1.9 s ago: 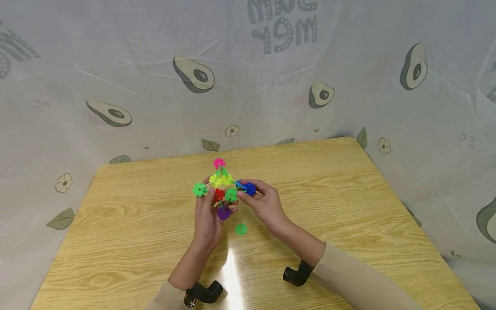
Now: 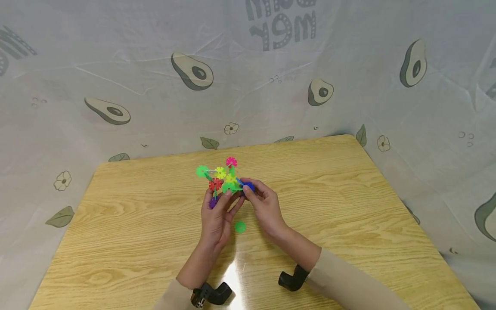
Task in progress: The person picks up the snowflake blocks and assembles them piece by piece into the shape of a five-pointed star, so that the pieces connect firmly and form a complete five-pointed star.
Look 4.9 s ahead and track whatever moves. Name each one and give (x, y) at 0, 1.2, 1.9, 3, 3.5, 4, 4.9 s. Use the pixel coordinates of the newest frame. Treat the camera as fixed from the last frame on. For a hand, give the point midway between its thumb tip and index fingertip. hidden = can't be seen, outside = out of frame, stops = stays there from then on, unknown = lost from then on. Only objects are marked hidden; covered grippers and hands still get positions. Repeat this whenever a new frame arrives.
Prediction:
multicolored snowflake block star assembly: (226, 183) (219, 185) (216, 186) (223, 189) (225, 189) (225, 182) (229, 182)
green snowflake block: (240, 226) (240, 226) (239, 228) (240, 192) (240, 190) (240, 186) (246, 182)
left hand: (232, 186) (227, 188) (223, 189) (228, 195) (229, 194) (232, 192) (236, 196)
right hand: (247, 183) (250, 206) (242, 227) (243, 193) (241, 192) (243, 187) (248, 185)

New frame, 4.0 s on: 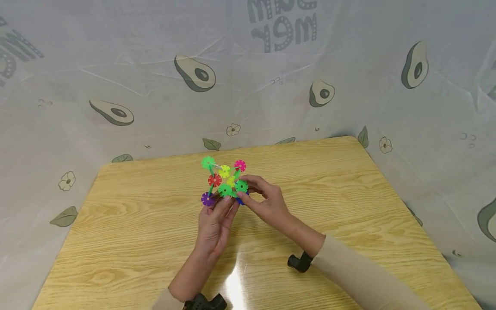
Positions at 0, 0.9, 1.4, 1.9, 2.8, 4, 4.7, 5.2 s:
multicolored snowflake block star assembly: (226, 183) (230, 182) (232, 185) (233, 188) (233, 186) (236, 179) (239, 180) (240, 183)
left hand: (234, 193) (237, 196) (241, 199) (240, 203) (239, 202) (237, 191) (238, 192) (240, 196)
right hand: (244, 188) (250, 185) (250, 189) (250, 192) (248, 194) (248, 201) (254, 196) (256, 196)

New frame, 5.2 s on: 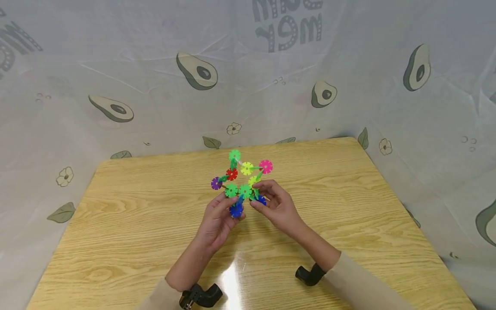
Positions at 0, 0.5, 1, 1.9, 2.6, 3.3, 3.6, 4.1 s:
multicolored snowflake block star assembly: (241, 183) (240, 184) (239, 184) (239, 187) (240, 189) (239, 191) (243, 194) (248, 192)
green snowflake block: (246, 191) (244, 195) (242, 196) (242, 202) (243, 205) (242, 206) (246, 209) (249, 207)
left hand: (241, 196) (243, 196) (241, 196) (242, 201) (244, 202) (243, 205) (246, 208) (230, 188)
right hand: (258, 196) (258, 198) (261, 198) (259, 204) (259, 205) (274, 182) (270, 182) (275, 182)

